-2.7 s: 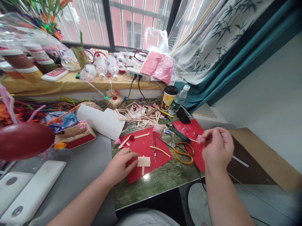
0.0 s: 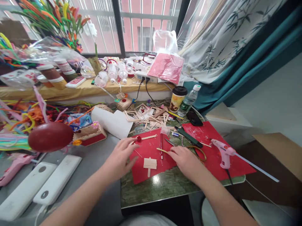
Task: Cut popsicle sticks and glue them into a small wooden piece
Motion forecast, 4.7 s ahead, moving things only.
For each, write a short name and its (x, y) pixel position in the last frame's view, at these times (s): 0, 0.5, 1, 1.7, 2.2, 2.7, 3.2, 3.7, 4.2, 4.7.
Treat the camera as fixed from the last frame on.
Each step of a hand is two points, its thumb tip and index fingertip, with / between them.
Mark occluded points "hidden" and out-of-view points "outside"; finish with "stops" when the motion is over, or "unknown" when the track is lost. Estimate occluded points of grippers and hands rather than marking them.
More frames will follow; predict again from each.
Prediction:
small popsicle-stick sign: (150, 164) (150, 164) (150, 164) (149, 164) (148, 161) (147, 155) (145, 153) (147, 156) (147, 152) (145, 158)
red pencil: (161, 146) (161, 146) (159, 140) (161, 156) (163, 159) (166, 155) (155, 155) (162, 154) (160, 151) (157, 158)
left hand: (137, 156)/(140, 147) (149, 172)/(153, 164) (146, 170)/(149, 161) (147, 180)/(153, 157) (144, 168)/(148, 154) (142, 159)/(146, 151) (141, 152)/(141, 151) (137, 156)/(140, 158) (141, 149)/(139, 158) (141, 149)/(137, 158)
right hand: (175, 156)/(167, 153) (163, 146)/(159, 147) (166, 142)/(161, 141) (165, 164)/(161, 156) (166, 163)/(163, 154) (163, 155)/(161, 152) (150, 155)/(149, 154) (152, 156)/(151, 155) (152, 152)/(152, 157) (147, 157)/(148, 165)

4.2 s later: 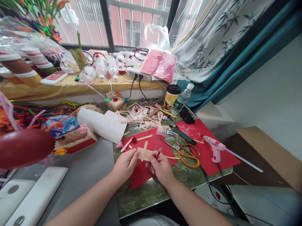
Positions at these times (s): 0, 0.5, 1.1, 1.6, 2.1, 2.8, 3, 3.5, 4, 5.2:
small popsicle-stick sign: (144, 154) (143, 161) (145, 165) (145, 164) (145, 165) (145, 164) (142, 158) (147, 155) (146, 154) (146, 159)
red pencil: (158, 153) (155, 160) (156, 154) (155, 154) (155, 154) (155, 154) (156, 154) (159, 153) (158, 151) (151, 165)
left hand: (139, 152)/(137, 163) (139, 153)/(134, 163) (141, 155)/(135, 164) (140, 154)/(136, 163) (141, 154)/(137, 164) (140, 153)/(137, 162) (136, 148)/(136, 158) (134, 148)/(135, 156) (140, 154)/(136, 161) (141, 164)/(142, 161)
right hand: (150, 155)/(150, 160) (145, 161)/(146, 169) (148, 167)/(143, 157) (145, 166)/(143, 158) (147, 166)/(143, 158) (147, 165)/(143, 157) (147, 163)/(145, 151) (147, 154)/(149, 158) (149, 151)/(151, 157) (152, 163)/(144, 160)

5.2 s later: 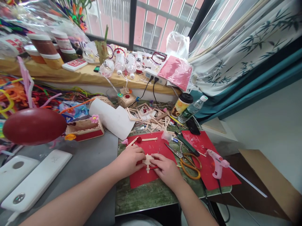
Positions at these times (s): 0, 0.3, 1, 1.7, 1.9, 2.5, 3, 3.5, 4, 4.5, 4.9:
red pencil: (154, 168) (153, 169) (150, 181) (171, 172) (179, 168) (162, 158) (163, 156) (163, 155) (165, 153) (162, 159) (165, 156)
left hand: (145, 165)/(146, 161) (145, 162)/(143, 164) (143, 182)/(146, 167) (142, 172)/(143, 167) (145, 178)/(147, 168) (155, 195)/(153, 170) (153, 188)/(152, 169) (152, 185)/(150, 167) (151, 184)/(150, 167) (151, 185)/(150, 168) (154, 187)/(153, 168)
right hand: (155, 166)/(148, 161) (156, 165)/(148, 160) (161, 178)/(150, 160) (161, 176)/(150, 159) (174, 164)/(168, 155) (152, 151)/(150, 157) (153, 151)/(151, 155) (157, 148)/(155, 153) (158, 147)/(156, 151) (153, 151)/(150, 152) (158, 149)/(155, 150)

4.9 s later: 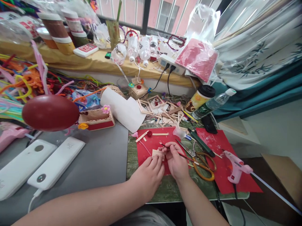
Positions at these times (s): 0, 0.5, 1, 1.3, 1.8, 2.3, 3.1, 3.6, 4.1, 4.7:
red pencil: (178, 154) (177, 153) (182, 154) (178, 153) (174, 155) (174, 155) (174, 155) (173, 155) (189, 157) (176, 155)
left hand: (164, 183)/(164, 165) (165, 187)/(163, 166) (171, 221)/(158, 199) (171, 223)/(158, 202) (161, 198)/(151, 196) (161, 197)/(152, 196) (161, 196)/(153, 196) (162, 191)/(155, 189) (162, 182)/(161, 162) (157, 177)/(158, 165)
right hand: (171, 145)/(167, 147) (169, 146)/(167, 147) (176, 144)/(172, 148) (168, 147)/(172, 150) (163, 147)/(167, 153) (162, 147)/(167, 153) (162, 148)/(166, 153) (164, 147)/(165, 148) (173, 146)/(172, 149) (160, 149)/(160, 154)

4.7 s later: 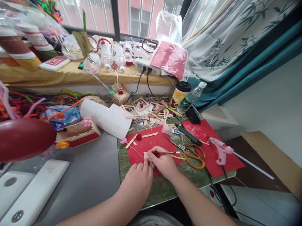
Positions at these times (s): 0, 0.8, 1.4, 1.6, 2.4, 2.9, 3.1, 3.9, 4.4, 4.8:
left hand: (152, 179)/(151, 166) (150, 178)/(149, 170) (144, 157)/(140, 159) stops

